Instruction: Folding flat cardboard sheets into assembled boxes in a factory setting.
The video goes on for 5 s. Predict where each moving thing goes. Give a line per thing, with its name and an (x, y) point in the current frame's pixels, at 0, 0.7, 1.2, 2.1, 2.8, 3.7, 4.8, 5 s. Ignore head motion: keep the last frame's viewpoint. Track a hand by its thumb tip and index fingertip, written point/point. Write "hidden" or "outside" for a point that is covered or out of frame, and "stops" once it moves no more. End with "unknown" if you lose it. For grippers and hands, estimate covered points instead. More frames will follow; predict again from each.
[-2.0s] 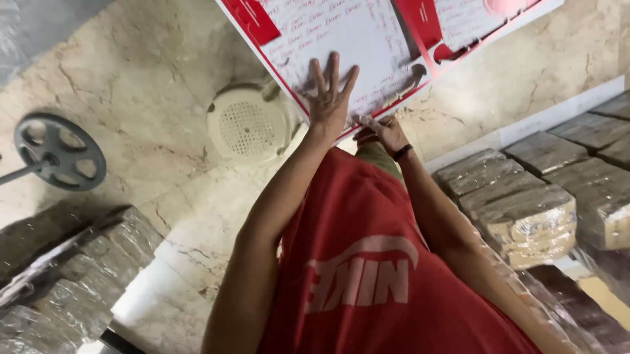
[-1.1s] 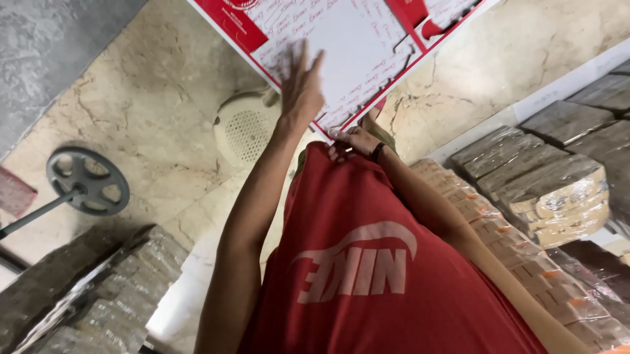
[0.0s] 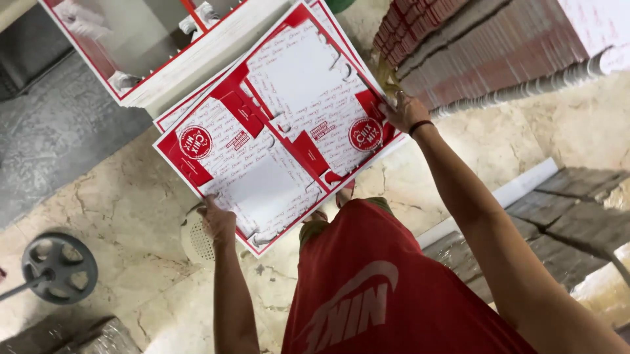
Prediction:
left hand: (225, 221)/(217, 197) (222, 218)/(201, 191) (219, 194)/(215, 188) (211, 203)/(201, 185) stops
right hand: (382, 108)/(394, 99) (354, 73)/(335, 67) (336, 72)/(325, 69) (351, 73)/(339, 58) (355, 75)/(340, 52) (364, 81)/(359, 63) (363, 88)/(364, 72) (349, 86)/(348, 67)

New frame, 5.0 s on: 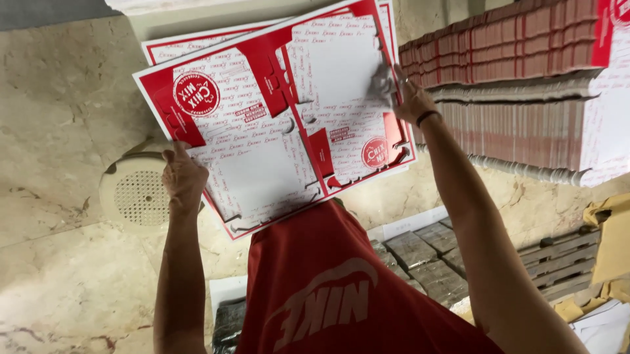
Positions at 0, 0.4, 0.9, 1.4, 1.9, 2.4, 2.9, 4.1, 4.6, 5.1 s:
red and white cardboard offcut frame: (296, 116) (296, 114) (294, 118) (299, 118) (304, 118) (318, 119) (325, 120) outside outside outside
left hand: (195, 165)/(190, 146) (195, 159)/(189, 147) (193, 162)/(188, 148) (191, 167)/(182, 137) (198, 175)/(194, 149) (189, 180)/(194, 144) (185, 174)/(186, 123) outside outside unknown
right hand: (393, 102)/(396, 82) (398, 110)/(408, 85) (410, 135)/(421, 137) (385, 85)/(387, 69) (418, 85)/(397, 63) (433, 101)/(421, 76) (447, 92)/(437, 62) outside outside unknown

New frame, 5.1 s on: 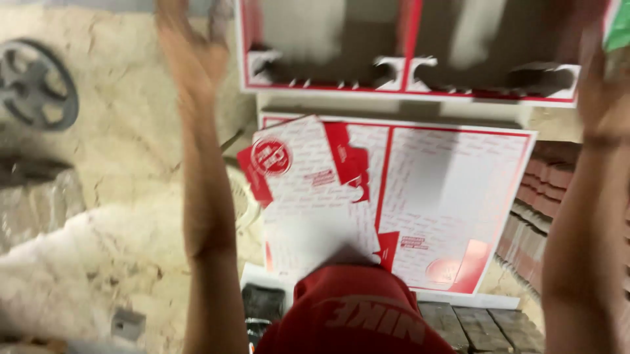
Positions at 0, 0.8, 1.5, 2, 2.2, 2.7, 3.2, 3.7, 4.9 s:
bunch of Chix Mix box blanks: (310, 202) (312, 202) (316, 213) (308, 250) (333, 254) (479, 299) outside outside outside

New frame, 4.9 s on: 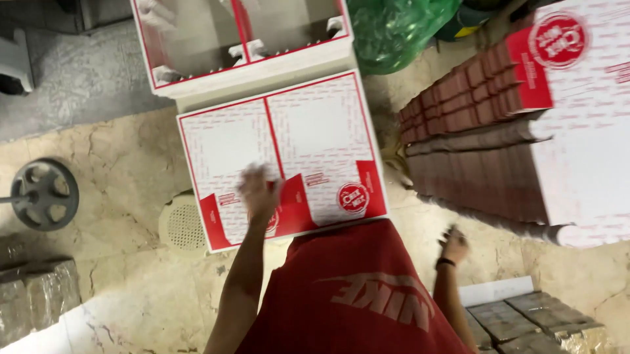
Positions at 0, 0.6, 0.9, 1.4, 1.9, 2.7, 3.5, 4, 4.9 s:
bunch of printed die-cut cardboard sheets: (281, 162) (281, 162) (279, 162) (279, 162) (271, 163) (279, 174) (284, 186) stops
left hand: (278, 177)/(263, 164) (215, 216)/(204, 213) (209, 216)/(196, 213) (212, 216)/(202, 213) (208, 216)/(199, 216) (205, 249)/(198, 237) (252, 179)/(236, 159) (271, 133)/(268, 113) (220, 159)/(205, 138)
right hand: (458, 223)/(456, 223) (382, 201)/(392, 199) (382, 202)/(390, 200) (380, 201)/(391, 200) (365, 197)/(382, 197) (367, 222)/(369, 224) (395, 213)/(395, 217) (374, 220)/(380, 227) (377, 223)/(377, 228)

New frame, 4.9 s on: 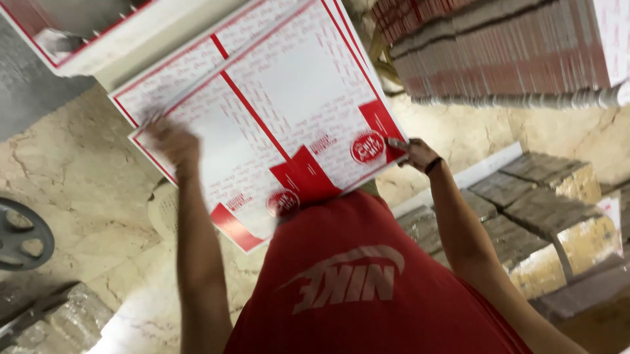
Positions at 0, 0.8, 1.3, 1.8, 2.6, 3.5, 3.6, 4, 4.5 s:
bunch of printed die-cut cardboard sheets: (271, 138) (271, 138) (266, 130) (272, 129) (268, 122) (269, 130) (270, 139) stops
left hand: (189, 130)/(159, 110) (368, 148)/(367, 98) (354, 125)/(355, 78) (354, 95)/(335, 52) (336, 98)/(334, 51) (301, 148)/(312, 109) (288, 155)/(303, 118) (300, 154)/(294, 103) (295, 149)/(295, 100)
right hand: (391, 143)/(390, 147) (383, 156)/(383, 162) (383, 140)/(394, 149) (385, 95)/(380, 121) (388, 91)/(384, 118) (359, 176)/(350, 184) (333, 188)/(324, 195) (325, 190)/(323, 190) (328, 194)/(322, 200)

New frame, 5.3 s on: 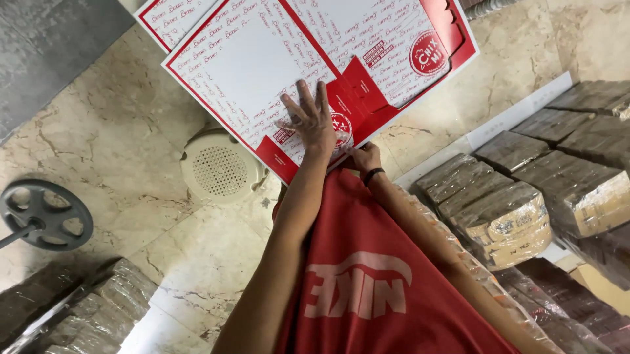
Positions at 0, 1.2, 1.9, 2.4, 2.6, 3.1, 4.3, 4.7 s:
bunch of printed die-cut cardboard sheets: (320, 54) (324, 51) (323, 62) (327, 67) (320, 74) (322, 56) (318, 51) (292, 49)
left hand: (325, 136)/(318, 84) (333, 104)/(360, 58) (309, 109)/(331, 63) (288, 146)/(287, 101) (282, 134)/(284, 105) (263, 153)/(263, 156) (261, 146)/(270, 142) (240, 150)/(252, 142)
right hand: (341, 147)/(347, 144) (366, 116)/(361, 118) (356, 136)/(355, 151) (293, 181)/(298, 179) (296, 185)/(304, 174) (312, 206)/(318, 208) (234, 146)/(259, 140) (230, 137)/(257, 141)

